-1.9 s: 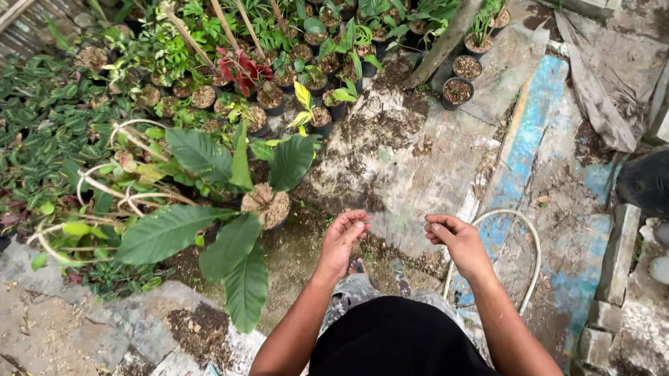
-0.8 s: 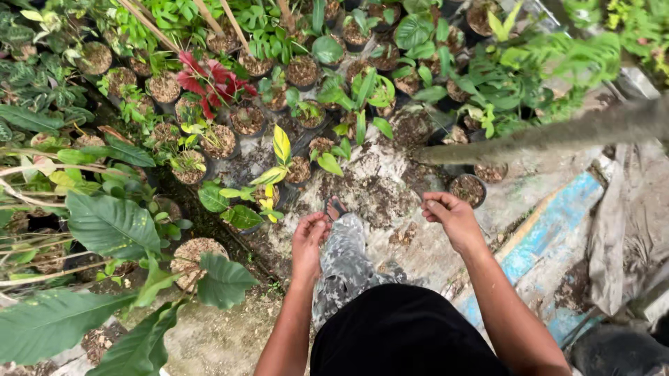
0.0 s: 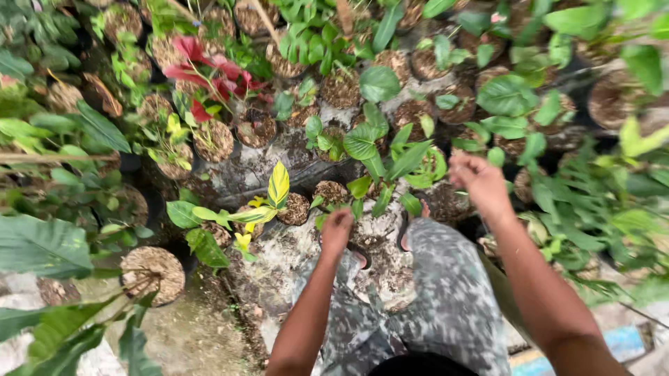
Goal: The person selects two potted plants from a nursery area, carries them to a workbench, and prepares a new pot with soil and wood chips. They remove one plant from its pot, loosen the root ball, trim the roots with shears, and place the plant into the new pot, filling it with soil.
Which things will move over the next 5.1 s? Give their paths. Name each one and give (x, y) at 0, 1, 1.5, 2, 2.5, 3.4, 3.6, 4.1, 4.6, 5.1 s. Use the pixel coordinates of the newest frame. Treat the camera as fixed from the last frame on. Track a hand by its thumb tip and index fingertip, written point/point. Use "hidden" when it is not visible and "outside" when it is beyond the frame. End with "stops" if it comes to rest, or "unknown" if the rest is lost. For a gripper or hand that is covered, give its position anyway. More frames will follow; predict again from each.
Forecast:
small potted plant with yellow-green leaf and weeds: (332, 144) (332, 144) (331, 149) (337, 150) (330, 145) (317, 154) (313, 155) (309, 155) stops
potted plant with two heart-shaped leaves: (371, 144) (371, 144) (371, 144) (371, 144) (375, 148) (369, 155) (366, 156) (363, 151) (358, 149) (358, 145)
left hand: (352, 212)/(350, 206) (365, 133)/(355, 137) (348, 150)/(344, 148) (361, 135)/(356, 136) (351, 128)/(344, 129) (348, 142)/(335, 139) (342, 142)/(332, 141) (337, 143)/(329, 134) (327, 139)/(324, 135) (327, 138)/(326, 133)
right hand: (457, 166)/(452, 161) (430, 102)/(426, 100) (428, 108)/(424, 106) (472, 95)/(470, 92) unknown

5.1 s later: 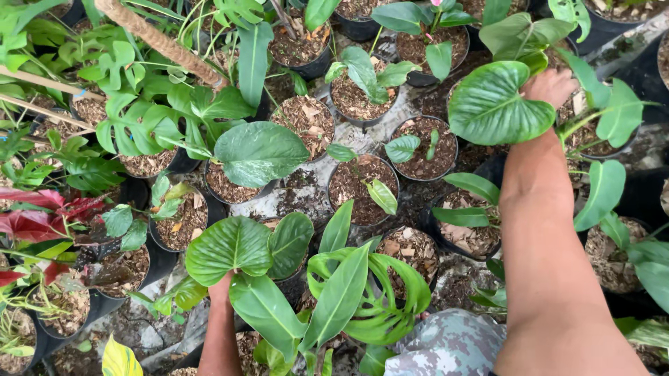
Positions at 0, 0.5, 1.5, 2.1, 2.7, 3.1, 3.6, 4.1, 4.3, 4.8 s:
small potted plant with yellow-green leaf and weeds: (192, 292) (193, 290) (201, 262) outside hidden hidden hidden hidden hidden hidden
potted plant with two heart-shaped leaves: (269, 253) (271, 254) (265, 243) outside hidden hidden hidden hidden hidden hidden
potted plant with large ribbed leaf: (502, 104) (498, 108) (521, 47) hidden hidden hidden hidden hidden hidden hidden
potted plant with small mottled leaf: (546, 57) (544, 61) (551, 7) (256, 105) hidden hidden hidden hidden hidden hidden
left hand: (235, 244)/(234, 237) (243, 256)/(236, 249) (235, 246)/(232, 257) outside unknown
right hand: (519, 74)/(543, 67) (507, 80)/(524, 80) (514, 19)/(516, 19) (301, 207)/(286, 184) unknown

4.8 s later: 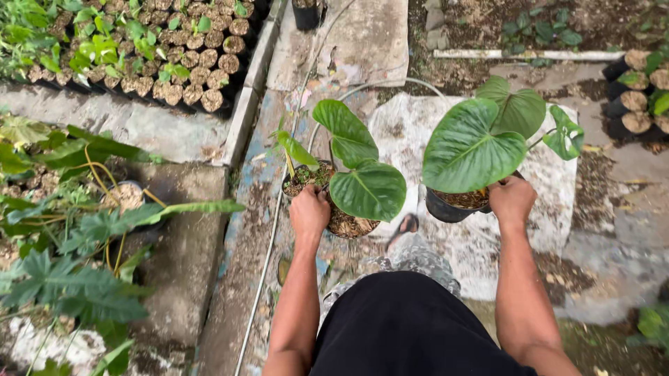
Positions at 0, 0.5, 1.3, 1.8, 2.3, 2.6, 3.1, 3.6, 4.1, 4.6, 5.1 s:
small potted plant with yellow-green leaf and weeds: (306, 180) (317, 44) outside outside outside outside outside outside outside outside outside
potted plant with two heart-shaped leaves: (352, 213) (356, 67) outside outside outside outside outside outside outside outside outside
potted plant with large ribbed leaf: (460, 188) (440, 50) outside outside outside outside outside outside outside outside outside
potted plant with small mottled leaf: (500, 167) (475, 23) outside hidden hidden hidden hidden hidden hidden outside outside
left hand: (322, 191)/(319, 190) (334, 48)/(329, 50) outside outside outside outside outside outside outside outside outside
right hand: (493, 177)/(499, 179) (462, 27)/(467, 27) outside outside outside outside outside outside outside outside outside

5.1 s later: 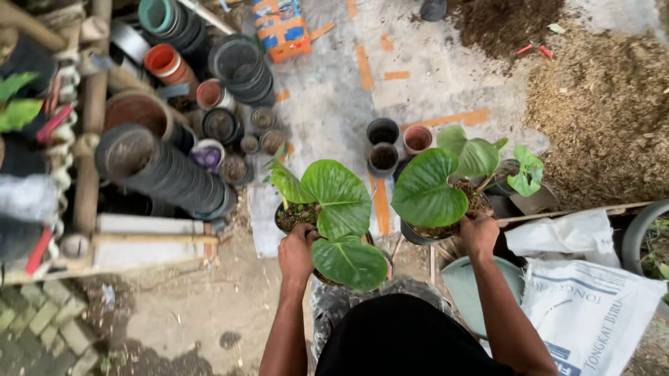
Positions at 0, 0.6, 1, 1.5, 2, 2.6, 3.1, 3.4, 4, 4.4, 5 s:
small potted plant with yellow-green leaf and weeds: (297, 216) (285, 30) outside outside outside outside (580, 7) (586, 5) (584, 17) stops
potted plant with two heart-shaped leaves: (337, 259) (297, 71) (335, 2) outside outside (557, 2) (581, 22) (586, 30) (603, 40) stops
potted plant with large ribbed leaf: (432, 217) (408, 130) (424, 96) (489, 45) (569, 13) (621, 0) (607, 9) stops
potted plant with small mottled leaf: (470, 201) (448, 124) (485, 92) (529, 54) (599, 22) (642, 13) (630, 21) stops
left hand: (314, 231)/(311, 228) (289, 52)/(289, 52) outside outside outside (555, 0)/outside (567, 18)/(570, 17) (584, 17)/(583, 16) (570, 44)/(580, 34) (499, 12)/(495, 10) (471, 32)/(473, 28)
right hand: (463, 215)/(467, 212) (432, 111)/(438, 121) (452, 69)/(454, 88) (520, 21)/(521, 34) outside outside (602, 22)/(601, 23) (573, 51)/(578, 51) (597, 60)/(606, 63) (543, 41)/(552, 38) (519, 19)/(516, 12)

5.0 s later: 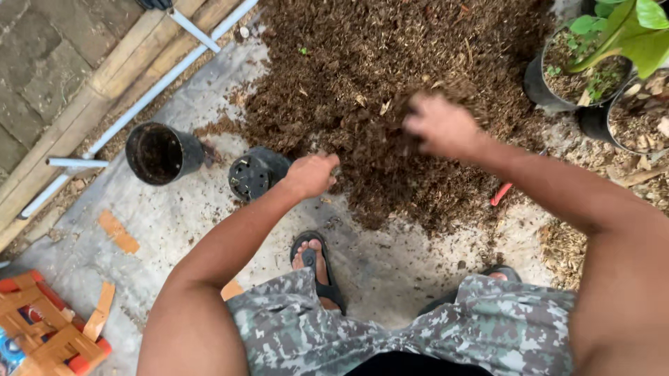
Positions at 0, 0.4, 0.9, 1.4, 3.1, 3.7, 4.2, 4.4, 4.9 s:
empty dark grey plastic pot: (257, 173) (257, 173) (257, 173) (257, 173) (257, 173) (257, 173) (257, 173) (257, 173) (281, 136)
left hand: (332, 181)/(332, 164) (332, 169)/(332, 157) (356, 147)/(354, 143) (430, 163)/(423, 163) (493, 187)/(482, 178) (374, 204)/(368, 159) (376, 26)/outside (302, 91)/(296, 86) (284, 165)/(233, 125)
right hand: (421, 139)/(403, 124) (463, 57)/(467, 39) (422, 107)/(407, 101) (466, 125)/(464, 113) outside (450, 177)/(501, 188) unknown

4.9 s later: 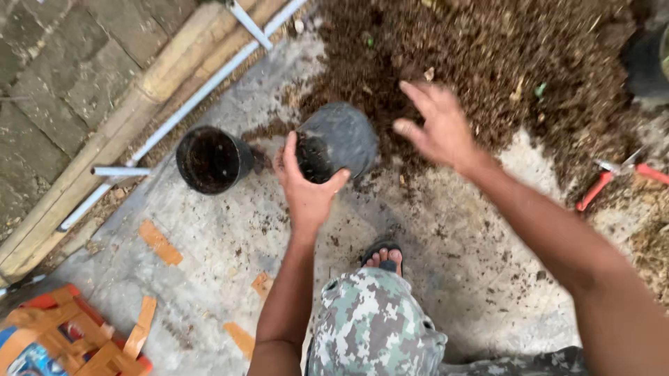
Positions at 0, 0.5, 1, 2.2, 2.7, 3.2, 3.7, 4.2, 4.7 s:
empty black plastic pot: (213, 160) (213, 160) (211, 156) (375, 141) (401, 157) (428, 168) (296, 150) (286, 146) (286, 146)
empty dark grey plastic pot: (334, 143) (401, 38) (337, 77) (497, 68) (403, 153) (425, 163) (292, 148) (284, 144) (284, 144)
red-handled pruning shears: (619, 175) (619, 175) (619, 175) (619, 175) (619, 175) (619, 175) (619, 175) outside outside
left hand: (345, 175)/(290, 134) (314, 93)/(292, 88) (247, 170)/(227, 161) (359, 181)/(363, 178) (378, 186)/(363, 172) (398, 191)/(396, 182) (313, 175)/(283, 178) (366, 191)/(349, 180) (403, 194)/(386, 167)
right hand: (395, 122)/(405, 79) (462, 55)/(430, 39) (382, 94)/(374, 88) (545, 98)/(542, 90) (433, 168)/(446, 140) (465, 174)/(464, 164) (559, 181)/(587, 177) (625, 180)/(652, 178) (505, 4)/outside

